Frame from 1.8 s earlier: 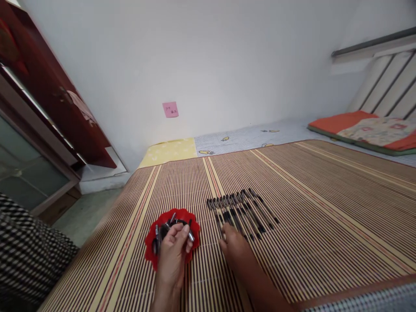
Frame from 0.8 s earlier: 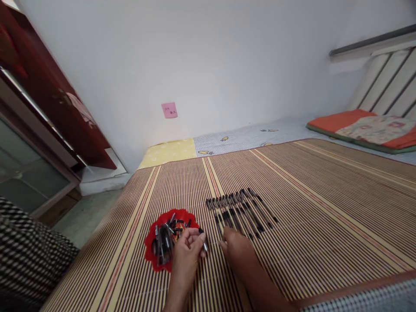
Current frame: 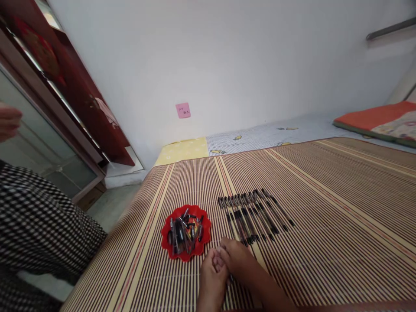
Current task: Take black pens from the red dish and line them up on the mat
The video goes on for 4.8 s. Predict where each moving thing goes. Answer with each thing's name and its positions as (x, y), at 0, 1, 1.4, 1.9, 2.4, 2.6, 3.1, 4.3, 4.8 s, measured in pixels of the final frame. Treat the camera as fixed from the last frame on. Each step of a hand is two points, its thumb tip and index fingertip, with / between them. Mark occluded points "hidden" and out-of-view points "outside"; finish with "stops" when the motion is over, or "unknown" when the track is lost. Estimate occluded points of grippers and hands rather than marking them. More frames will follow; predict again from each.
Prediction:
black pen: (233, 228) (231, 227) (229, 231) (213, 250) (209, 250) (204, 245) (205, 245) (206, 235) (206, 235)
left hand: (232, 256)/(224, 260) (195, 224)/(192, 223) (217, 235)/(217, 240) (200, 226)/(204, 225) (197, 225)/(198, 229) (191, 225)/(192, 224) (192, 226)/(188, 231) (190, 224)/(186, 235) (189, 225)/(186, 236)
right hand: (221, 248)/(222, 254) (237, 236)/(237, 238) (234, 237)/(234, 239) (215, 255)/(214, 261) (211, 254)/(212, 262) (211, 253)/(209, 269) (209, 253)/(205, 267) (220, 232)/(220, 247) (220, 231)/(221, 246)

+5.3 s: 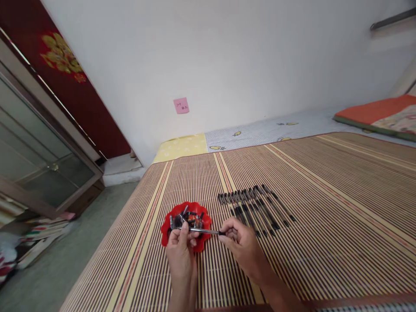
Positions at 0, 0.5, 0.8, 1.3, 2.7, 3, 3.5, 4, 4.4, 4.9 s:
left hand: (188, 222)/(185, 234) (186, 222)/(183, 233) (188, 225)/(186, 221) (185, 225)/(181, 212) (189, 223)/(187, 220) (189, 224)/(187, 220) (189, 224)/(187, 221) (194, 225)/(191, 217) stops
right hand: (221, 236)/(222, 235) (221, 229)/(217, 231) (219, 233)/(213, 231) (217, 236)/(212, 233) (226, 225)/(224, 221) (226, 226)/(225, 222) (226, 226)/(225, 222) (230, 220)/(230, 234) (227, 225)/(227, 238) (222, 229)/(227, 245)

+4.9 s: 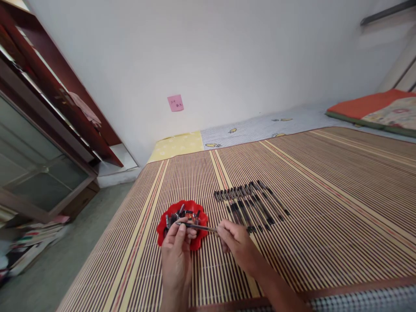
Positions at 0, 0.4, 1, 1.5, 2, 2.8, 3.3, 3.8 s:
black pen: (200, 228) (202, 236) (231, 221) stops
left hand: (186, 224)/(185, 217) (194, 225)/(193, 216) (185, 224)/(183, 219) (182, 224)/(181, 220) (180, 224)/(179, 220) (158, 226)/(156, 223) (154, 229)/(150, 226) (162, 227)/(160, 223)
right hand: (218, 227)/(222, 242) (213, 247)/(211, 249) (236, 229)/(232, 226) (234, 236)/(231, 229) (242, 239)/(231, 234) (233, 236)/(230, 230) (230, 229)/(229, 228) (227, 230)/(226, 230)

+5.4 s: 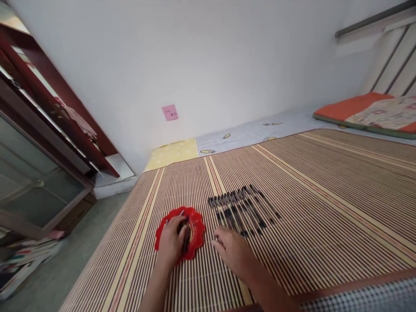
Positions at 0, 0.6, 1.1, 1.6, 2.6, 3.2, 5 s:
left hand: (183, 225)/(186, 219) (180, 228)/(182, 218) (227, 253)/(220, 240) (190, 218)/(187, 201) (156, 219)/(159, 216) (150, 222)/(152, 220) unknown
right hand: (217, 240)/(216, 241) (213, 243)/(212, 244) (218, 229)/(208, 214) (200, 250)/(194, 226) (232, 218)/(233, 228) (227, 238)/(226, 238) unknown

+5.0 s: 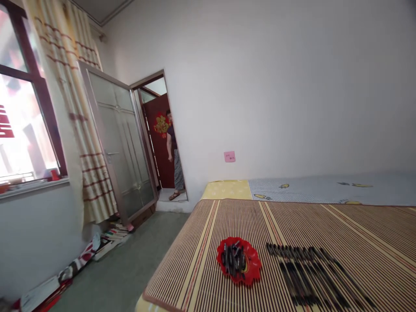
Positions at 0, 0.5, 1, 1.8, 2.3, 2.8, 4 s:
black pen: (288, 283) (288, 283) (288, 283) (281, 265) (263, 260) stops

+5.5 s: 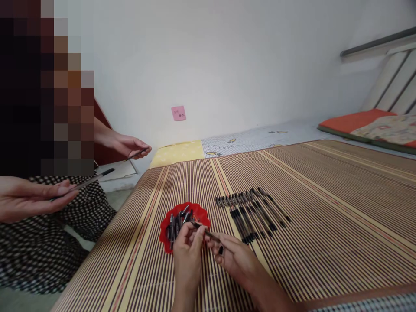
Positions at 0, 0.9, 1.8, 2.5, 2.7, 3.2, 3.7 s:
black pen: (208, 233) (206, 227) (233, 226) (231, 222) (229, 222) (229, 225) (218, 232)
left hand: (204, 225)/(202, 227) (208, 226)/(209, 223) (225, 234)/(224, 237) (222, 234)/(218, 235) (222, 233)/(219, 231) (218, 233)/(218, 234) (222, 233)/(221, 233)
right hand: (216, 236)/(209, 233) (211, 240)/(211, 253) (240, 213)/(235, 217) (247, 215)/(238, 200) (246, 214)/(240, 203) (242, 216)/(242, 217) (234, 222)/(232, 221)

